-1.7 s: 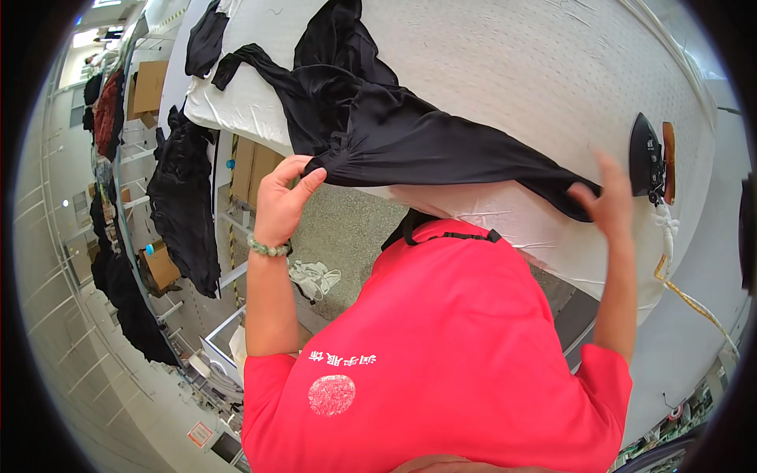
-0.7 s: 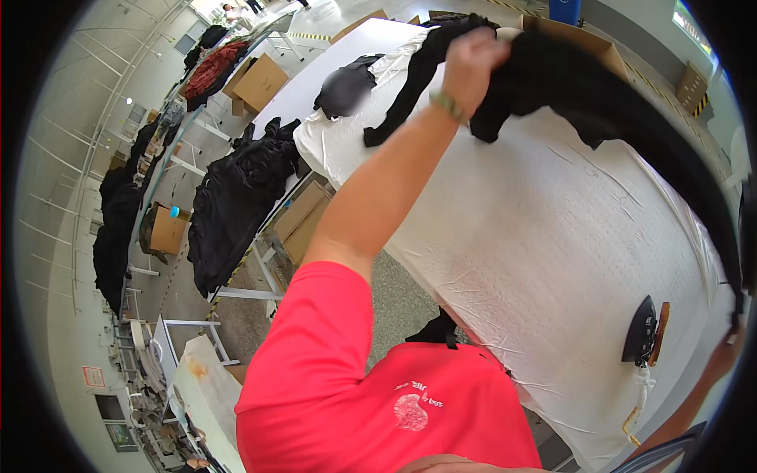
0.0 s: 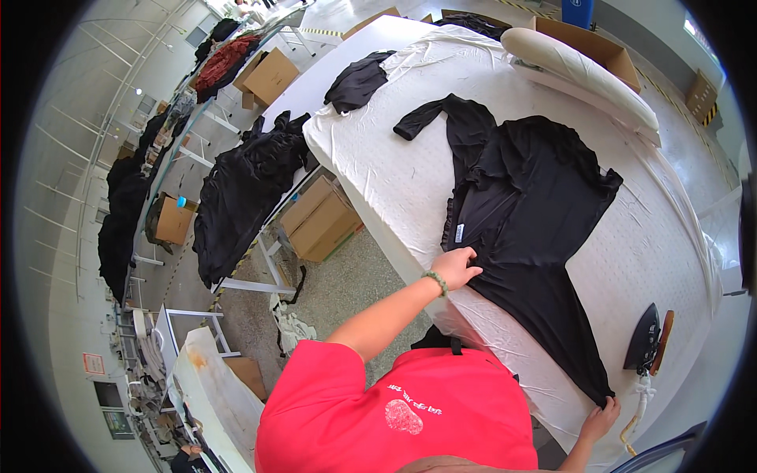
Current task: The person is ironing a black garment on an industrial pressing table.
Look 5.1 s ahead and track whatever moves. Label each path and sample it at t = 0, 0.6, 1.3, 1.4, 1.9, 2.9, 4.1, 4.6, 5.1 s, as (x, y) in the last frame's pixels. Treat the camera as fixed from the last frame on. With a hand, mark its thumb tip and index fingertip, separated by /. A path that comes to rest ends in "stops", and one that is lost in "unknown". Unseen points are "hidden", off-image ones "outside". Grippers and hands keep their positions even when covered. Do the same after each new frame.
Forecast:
black long-sleeved blouse: (532, 213) (525, 240) (520, 262) (516, 263) (519, 238) (498, 231) (535, 231) (544, 225) (545, 280)
steam iron with wooden handle: (648, 341) (648, 341) (654, 340) (653, 338) (486, 287) (580, 291) (637, 358) (641, 351) (644, 341)
left hand: (478, 268)/(472, 258) (461, 268)/(452, 268) (460, 272)/(452, 267) (459, 273)/(451, 268) (455, 270)/(448, 269) (398, 257)/(396, 235) (488, 197)/(487, 197) (498, 227)/(491, 216) (526, 425)/(536, 415)
right hand: (605, 408)/(609, 400) (597, 421)/(602, 411) (663, 339)/(673, 340) (662, 331)/(664, 341) (500, 297)/(504, 278) (592, 302)/(605, 286) (648, 350)/(651, 360) (655, 342)/(655, 353) (569, 224)/(577, 203)

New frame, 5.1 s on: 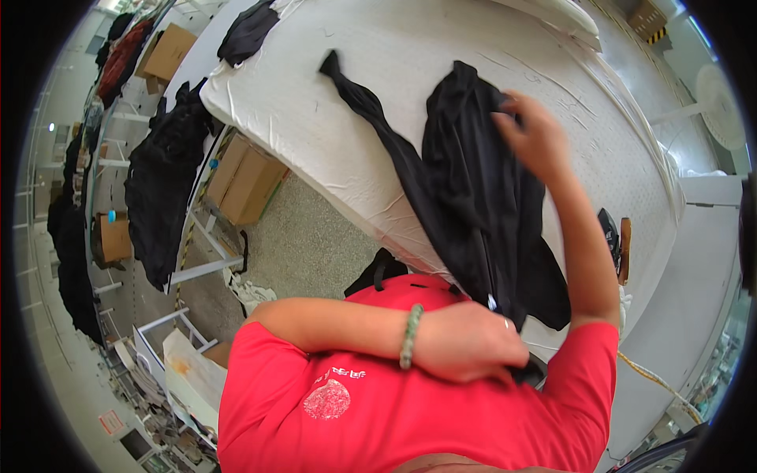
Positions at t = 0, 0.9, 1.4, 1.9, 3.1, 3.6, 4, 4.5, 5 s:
black long-sleeved blouse: (483, 195) outside (402, 103) (420, 110) (458, 169) (445, 169) (361, 16) (435, 142) (439, 157)
left hand: (498, 362)/(506, 350) (282, 23)/(287, 17) (361, 149)/(361, 146) (347, 138)/(348, 136) (310, 115)/(310, 117) (323, 137)/(325, 139) unknown
right hand: (503, 128)/(509, 104) (672, 166)/(668, 153) (551, 328)/(549, 324) (543, 311)/(554, 310) (539, 294)/(549, 283) (541, 311)/(537, 310) (685, 251)/(684, 240) (547, 289)/(544, 289) (543, 312)/(541, 306)

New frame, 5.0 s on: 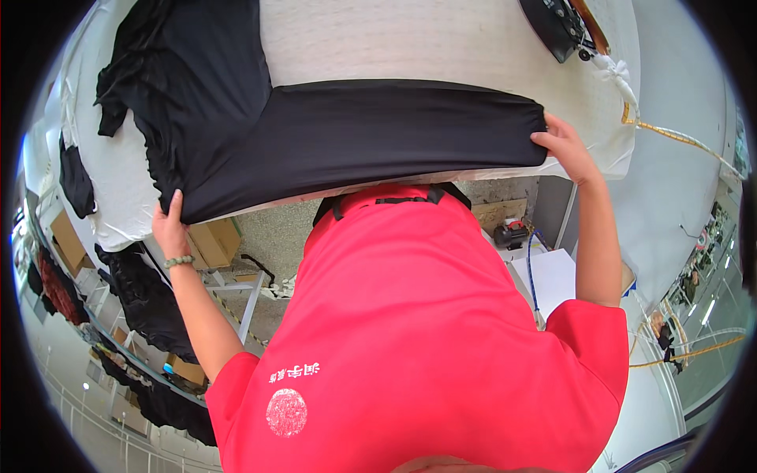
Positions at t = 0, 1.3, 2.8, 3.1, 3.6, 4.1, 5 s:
black long-sleeved blouse: (237, 118) (291, 124) (279, 116) (277, 122) (303, 111) (321, 116) (321, 114)
left hand: (176, 192)/(175, 196) (281, 96)/(280, 87) (282, 71)/(269, 74) (281, 65)/(269, 71) (286, 59)/(285, 55) (470, 114)/(479, 91) (479, 118)/(479, 98)
right hand: (534, 132)/(527, 124) (517, 128)/(521, 121) (524, 91)/(528, 94) unknown

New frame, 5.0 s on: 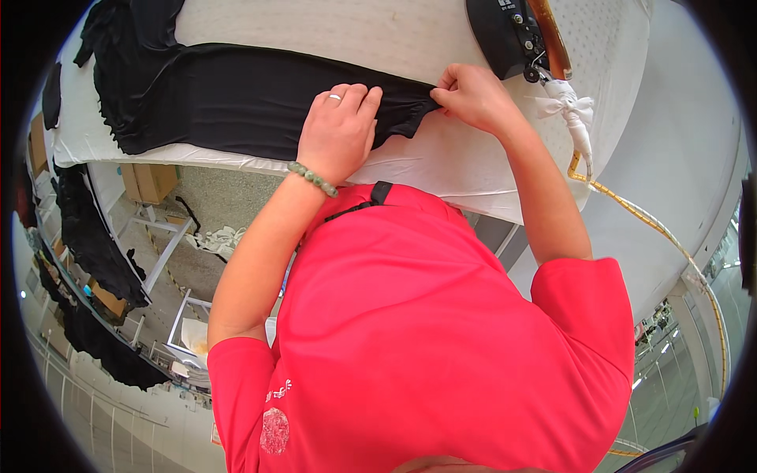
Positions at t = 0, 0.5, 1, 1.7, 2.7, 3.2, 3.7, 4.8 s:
black long-sleeved blouse: (195, 89) (199, 89) (206, 94) (197, 102) (179, 74) (148, 74) (163, 76) hidden
steam iron with wooden handle: (515, 33) (515, 33) (505, 20) (397, 57) (275, 21) (211, 15) (258, 5) outside
left hand: (373, 119)/(380, 96) (403, 125)/(408, 110) (421, 125)/(431, 104) (318, 97)/(327, 83) (203, 12)/(201, 8) (98, 113)/(93, 108) (115, 134)/(122, 132) unknown
right hand: (442, 93)/(449, 95) (441, 94)/(446, 97) (513, 18)/(534, 8) (438, 56)/(413, 25) (303, 10)/outside (224, 0)/outside outside (639, 9)/(630, 6)

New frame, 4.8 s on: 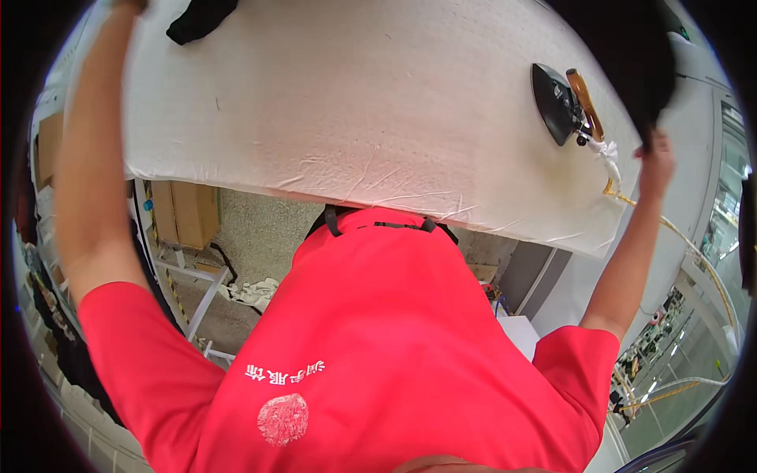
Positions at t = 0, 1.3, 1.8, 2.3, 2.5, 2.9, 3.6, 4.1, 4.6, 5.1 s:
black long-sleeved blouse: (621, 47) (393, 116) (392, 121) (382, 114) (380, 104) (392, 114) (400, 130) (375, 132) (380, 133) (356, 146)
steam iron with wooden handle: (563, 104) (563, 104) (563, 104) (563, 104) (563, 104) (563, 104) (556, 98) (437, 151) (459, 144) (410, 140)
right hand: (651, 138)/(647, 134) (581, 123)/(601, 109) (531, 120)/(539, 104) (568, 206)/(576, 207) (588, 200)/(584, 201) (587, 199)/(593, 205) (567, 102)/(582, 96) (457, 153)/(462, 130) (466, 148)/(476, 126) (435, 146)/(442, 125)

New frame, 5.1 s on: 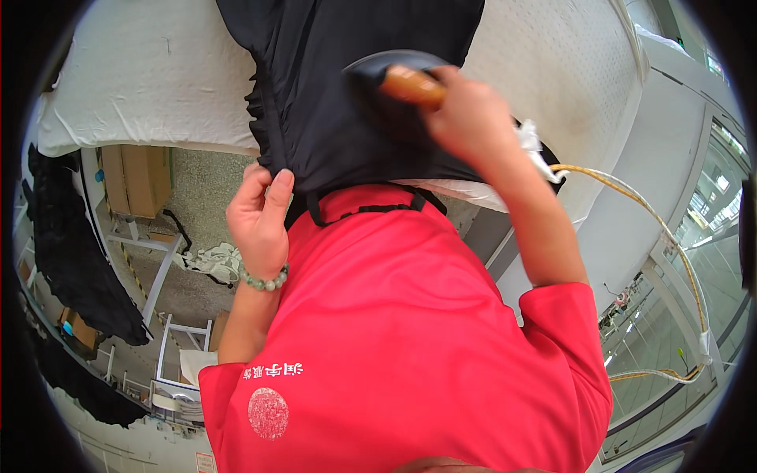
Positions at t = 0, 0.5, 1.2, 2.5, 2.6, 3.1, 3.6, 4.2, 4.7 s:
black long-sleeved blouse: (337, 95) (372, 69) (306, 232) (382, 80) (385, 80) (401, 71) (403, 66) (406, 59) (381, 62)
steam iron with wooden handle: (400, 92) (558, 93) (557, 96) (568, 99) (569, 107) (501, 78) (571, 119) (526, 115) (448, 125)
left hand: (286, 173)/(282, 188) (245, 163)/(257, 171) outside/(96, 439) (443, 9)/(415, 2) (455, 5)/outside outside unknown
right hand: (432, 102)/(441, 80) (561, 104)/(574, 93) (526, 166)/(529, 155) (574, 102)/(576, 113) (576, 112)/(578, 117) (519, 102)/(527, 85) (575, 124)/(577, 129) (532, 122)/(542, 106) (471, 138)/(476, 121)

